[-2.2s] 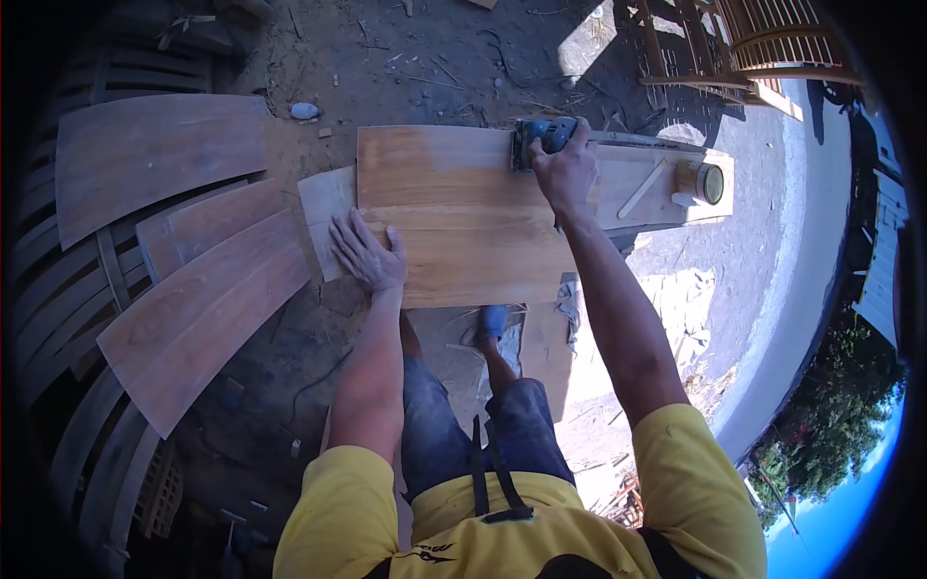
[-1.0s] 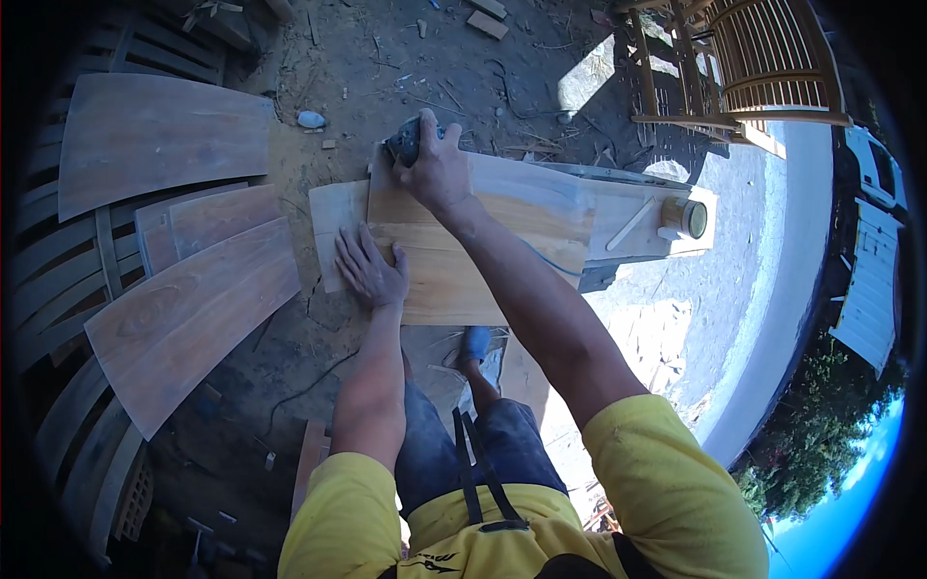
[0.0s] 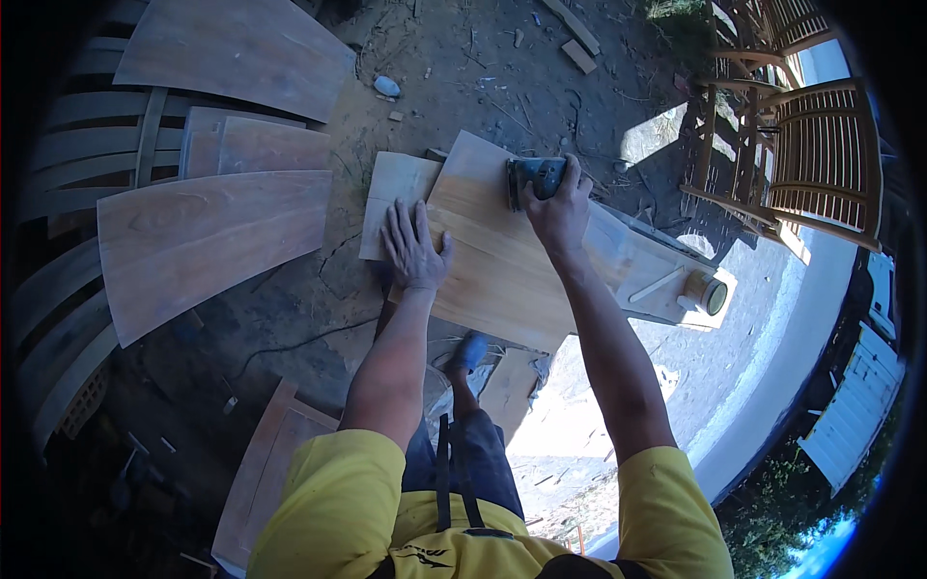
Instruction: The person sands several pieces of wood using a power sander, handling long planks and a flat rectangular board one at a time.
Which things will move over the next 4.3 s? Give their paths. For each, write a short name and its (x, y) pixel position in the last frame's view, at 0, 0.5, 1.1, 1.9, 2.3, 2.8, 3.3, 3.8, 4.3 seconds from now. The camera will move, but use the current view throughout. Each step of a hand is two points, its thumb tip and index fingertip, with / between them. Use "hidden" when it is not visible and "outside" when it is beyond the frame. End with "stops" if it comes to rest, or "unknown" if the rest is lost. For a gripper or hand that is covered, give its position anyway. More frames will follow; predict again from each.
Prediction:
teal power sander: (536, 179) (486, 140) (591, 184) (451, 120) (616, 203) (567, 192) (487, 140) (639, 249) (628, 253)
left hand: (443, 233)/(416, 200) (451, 232)/(422, 200) (445, 231)/(418, 199) (442, 232)/(416, 201) (440, 229)/(415, 199) (439, 228)/(412, 199) (440, 228)/(414, 199) (442, 224)/(417, 194) (423, 219)/(401, 194)
right hand: (529, 184)/(570, 152) (468, 152)/(502, 108) (593, 172)/(618, 149) (447, 124)/(473, 87) (616, 199)/(646, 177) (556, 195)/(603, 174) (470, 163)/(512, 117) (626, 245)/(665, 241) (616, 254)/(653, 250)

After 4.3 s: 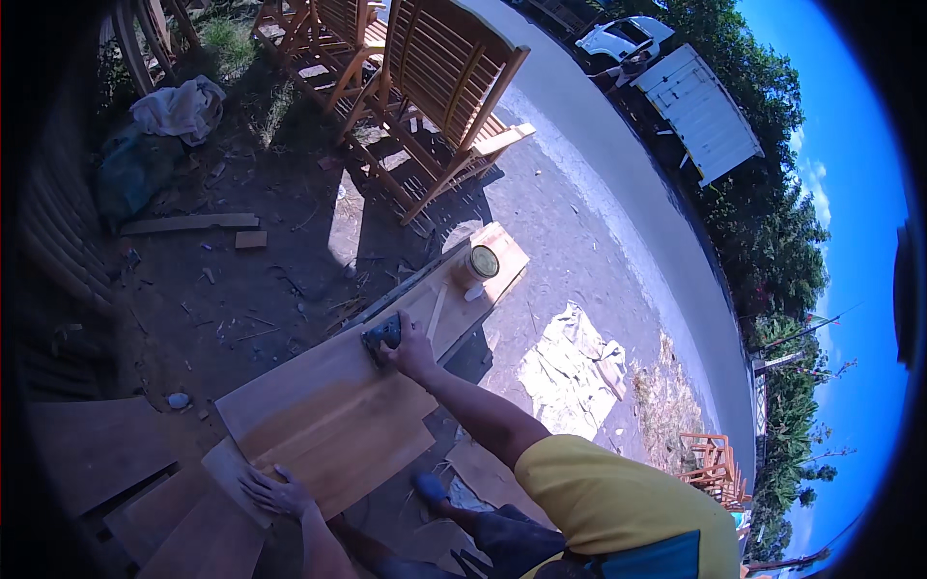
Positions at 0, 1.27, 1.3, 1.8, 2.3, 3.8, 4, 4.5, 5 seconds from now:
teal power sander: (382, 337) (235, 413) (240, 408) (364, 357) (305, 392) (354, 354) (399, 333) (346, 362) (318, 380)
right hand: (377, 349)/(393, 312) (243, 438)/(221, 394) (250, 433)/(229, 388) (361, 374)/(374, 334) (305, 404)/(312, 359) (351, 362)/(364, 322) (392, 336)/(411, 304) (351, 372)/(361, 331) (319, 384)/(322, 340)

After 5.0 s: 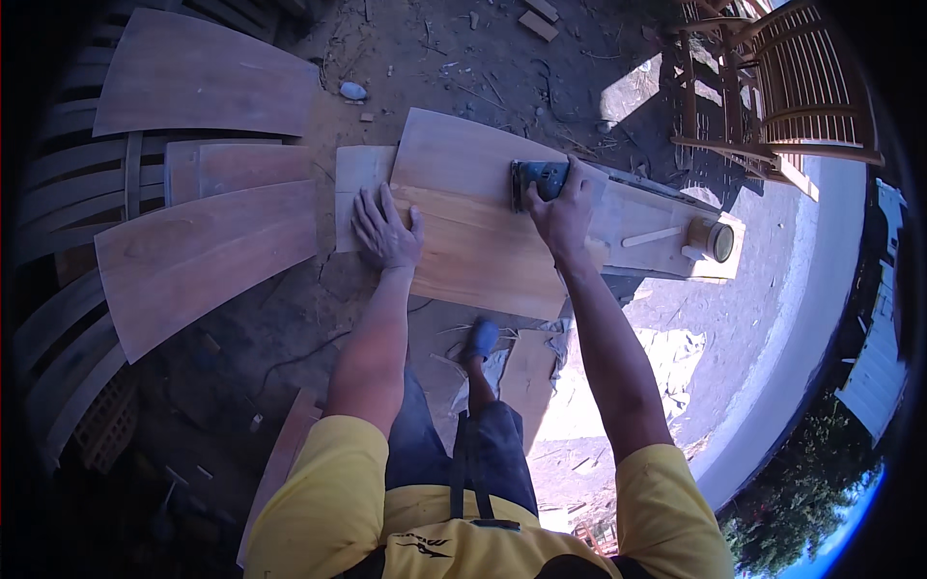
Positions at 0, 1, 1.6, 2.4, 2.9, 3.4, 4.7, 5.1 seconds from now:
teal power sander: (537, 181) (410, 143) (416, 147) (402, 127) (559, 166) (528, 174) (447, 167) (433, 175)
left hand: (411, 207)/(380, 183) (429, 208)/(388, 186) (430, 205)/(386, 184) (428, 206)/(383, 186) (414, 207)/(372, 186) (411, 204)/(372, 184) (432, 179)/(415, 143) (437, 184)/(445, 147)
right hand: (535, 185)/(576, 156) (427, 160)/(404, 114) (430, 164)/(406, 117) (406, 150)/(412, 93) (551, 169)/(595, 145) (518, 185)/(565, 157) (423, 176)/(472, 147) (440, 263)/(475, 234)

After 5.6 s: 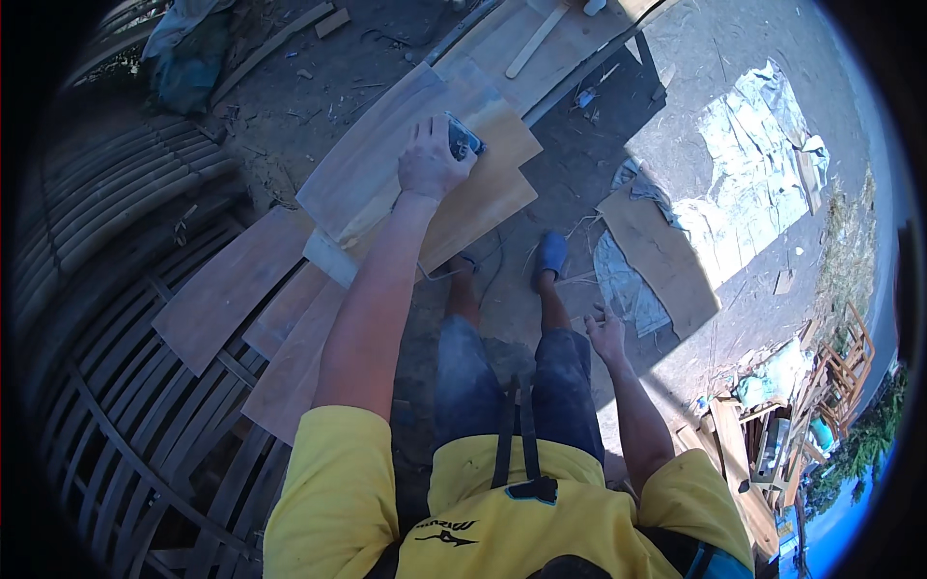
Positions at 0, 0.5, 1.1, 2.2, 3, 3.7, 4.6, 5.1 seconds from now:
teal power sander: (461, 142) (512, 89) (410, 162) (396, 169) (375, 193) (501, 83) (330, 223) (478, 86)
left hand: (467, 153)/(446, 124) (525, 95)/(497, 68) (424, 161)/(387, 153) (406, 171)/(372, 168) (384, 196)/(352, 184) (515, 92)/(489, 66) (330, 213)/(303, 220) (489, 93)/(456, 76)

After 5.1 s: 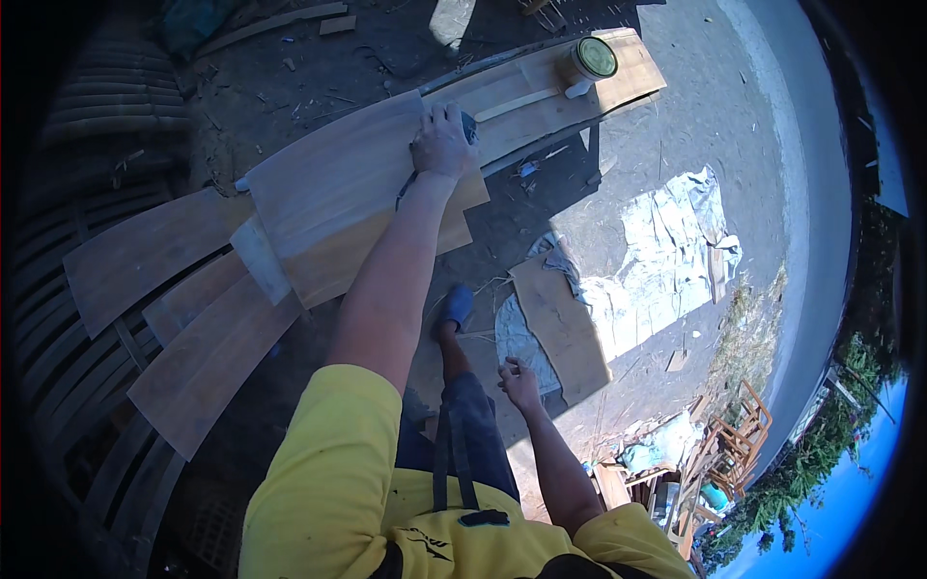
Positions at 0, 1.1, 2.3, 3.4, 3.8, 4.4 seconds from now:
teal power sander: (461, 129) (378, 184) (372, 201) (388, 180) (309, 245) (473, 138)
flat wooden stick: (514, 104) (536, 84) (535, 98) stops
small tin can: (588, 61) (588, 61) (549, 59) (574, 61) (565, 64) (565, 64)
left hand: (468, 139)/(446, 113) (390, 187)/(359, 175) (379, 197)/(346, 196) (399, 177)/(364, 176) (306, 234)/(279, 249) (472, 128)/(463, 117)
right hand: (500, 367)/(507, 357) (534, 117)/(544, 106) (555, 78)/(541, 31) (573, 66)/(569, 22) (541, 156)/(540, 127) (472, 124)/(493, 106)

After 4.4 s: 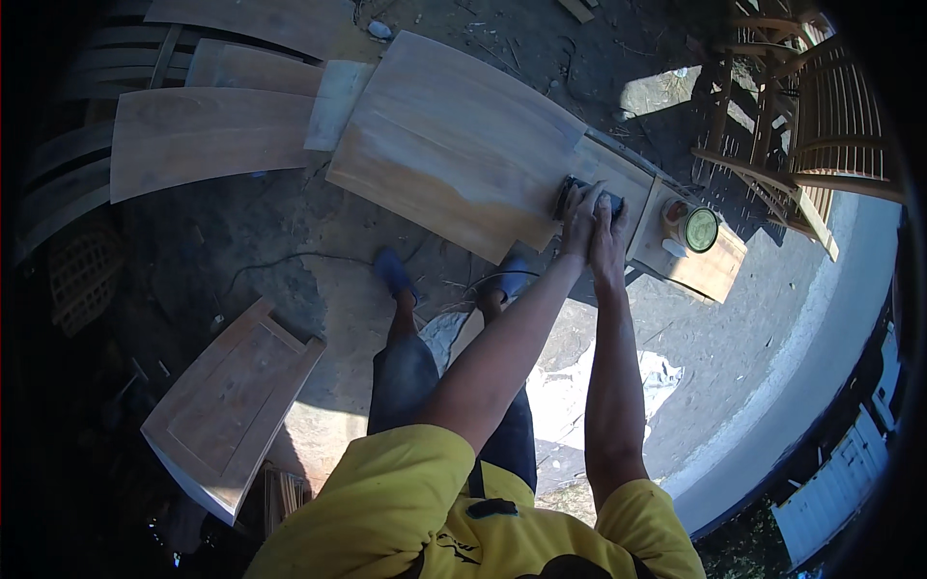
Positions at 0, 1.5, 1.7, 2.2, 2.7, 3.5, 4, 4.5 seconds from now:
teal power sander: (587, 203) (360, 114) (393, 154) (397, 66) (374, 99) (338, 169) (480, 171) (610, 297)
wide notched wooden board: (456, 148) (487, 144) (485, 149) (482, 156) (467, 163) (494, 144) (470, 144) (483, 148)
left hand: (595, 196)/(597, 181) (446, 206)/(445, 204) (442, 202)/(439, 200) (451, 198)/(439, 196) (447, 203)/(436, 205) (455, 206)/(443, 205) (427, 191)/(435, 194) (433, 206)/(438, 199)
right hand: (601, 198)/(621, 198) (364, 125)/(369, 86) (394, 164)/(395, 121) (371, 74)/(377, 34) (363, 99)/(363, 60) (345, 186)/(330, 141) (482, 178)/(504, 139) (610, 291)/(645, 293)

